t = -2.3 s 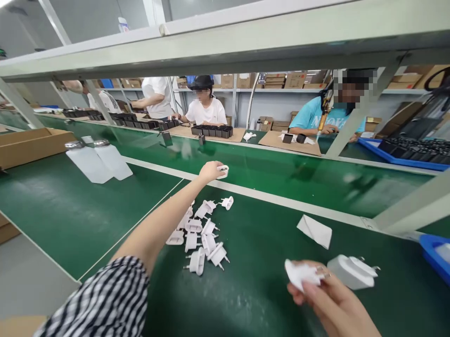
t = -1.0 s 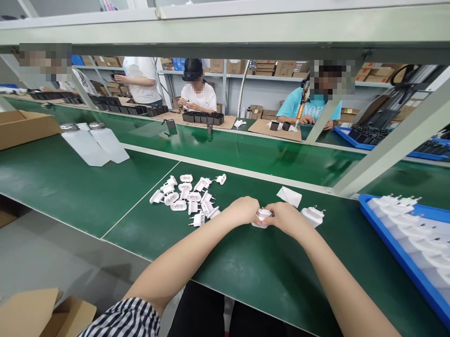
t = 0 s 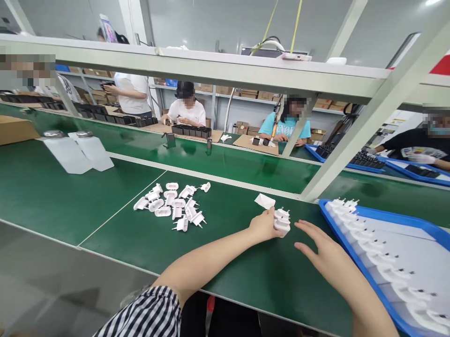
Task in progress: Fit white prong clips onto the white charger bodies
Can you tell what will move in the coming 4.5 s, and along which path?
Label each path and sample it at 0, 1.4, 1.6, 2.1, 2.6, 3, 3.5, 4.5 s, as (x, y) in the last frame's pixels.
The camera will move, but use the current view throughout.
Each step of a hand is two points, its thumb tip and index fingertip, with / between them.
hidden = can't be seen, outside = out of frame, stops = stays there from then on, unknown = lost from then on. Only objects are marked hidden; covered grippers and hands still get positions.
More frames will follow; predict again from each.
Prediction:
white charger body: (281, 228) (291, 278) (295, 276) (291, 275) (276, 262) (272, 259) (275, 250) (289, 265)
white prong clip: (283, 222) (300, 276) (307, 270) (300, 262) (280, 247) (277, 245) (280, 241) (300, 260)
left hand: (283, 236)/(274, 208) (260, 252)/(257, 248) (260, 252)/(258, 249) (262, 254)/(261, 251) (273, 257)/(277, 246) (270, 256)/(274, 244) (274, 256)/(274, 240) (272, 263)/(273, 254)
right hand: (297, 240)/(291, 223) (307, 272)/(299, 259) (301, 266)/(294, 258) (305, 257)/(288, 256) (290, 254)/(281, 244) (271, 268)/(279, 253) (278, 266)/(281, 241) (295, 258)/(292, 252)

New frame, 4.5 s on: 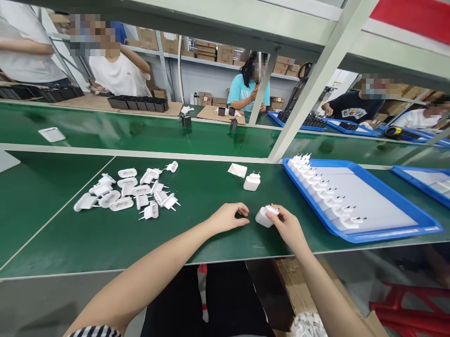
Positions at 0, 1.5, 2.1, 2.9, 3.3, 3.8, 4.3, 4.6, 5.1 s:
white prong clip: (271, 212) (272, 211) (268, 214) (272, 217) (274, 216) (270, 211) (262, 201) (260, 201) (263, 206)
left hand: (249, 221)/(250, 214) (270, 226)/(267, 213) (271, 226)/(268, 214) (267, 223)/(262, 217) (265, 226)/(264, 218) (267, 225)/(266, 216) (259, 213)/(258, 204) (257, 210)/(257, 202) (260, 215)/(260, 209)
right hand: (268, 211)/(265, 208) (272, 211)/(270, 209) (269, 218)/(265, 212) (273, 219)/(270, 223) (269, 220)/(266, 220) (272, 214)/(266, 216) (268, 206)/(260, 201) (258, 225)/(259, 201) (258, 222)/(266, 216)

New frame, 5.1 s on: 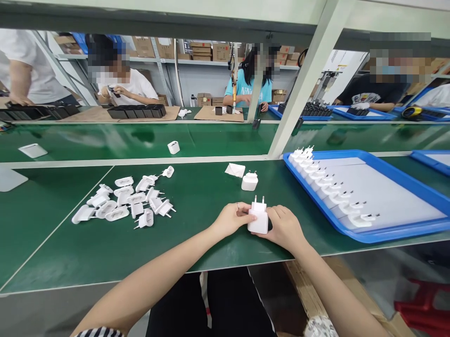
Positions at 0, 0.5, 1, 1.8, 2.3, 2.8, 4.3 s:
white charger body: (258, 222) (262, 222) (260, 228) (252, 199) (250, 197) (250, 190) (250, 190)
white prong clip: (259, 208) (264, 205) (261, 209) (255, 192) (254, 191) (252, 182) (252, 182)
white charger body: (174, 147) (174, 147) (174, 147) (208, 143) (219, 145) (200, 219) (199, 225)
left hand: (256, 218)/(257, 211) (259, 237)/(262, 209) (259, 241)/(260, 215) (213, 153)/(208, 149) (220, 148)/(218, 149) (197, 226)/(194, 205) (203, 229)/(203, 218)
right hand: (254, 225)/(264, 218) (256, 226)/(267, 215) (257, 229)/(268, 221) (257, 198)/(254, 194) (256, 196)/(254, 191) (258, 191)/(262, 183) (249, 258)/(241, 248)

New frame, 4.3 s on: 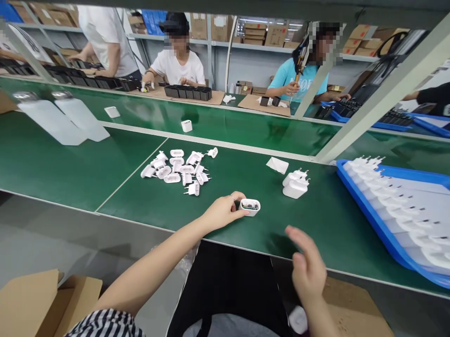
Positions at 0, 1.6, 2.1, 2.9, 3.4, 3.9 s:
white prong clip: hidden hidden hidden (274, 224) (260, 202) (256, 203)
left hand: (247, 212)/(246, 203) (254, 209)/(247, 202) (255, 213)/(249, 203) (283, 227)/(282, 217) (248, 212)/(245, 185) (256, 209)/(254, 200)

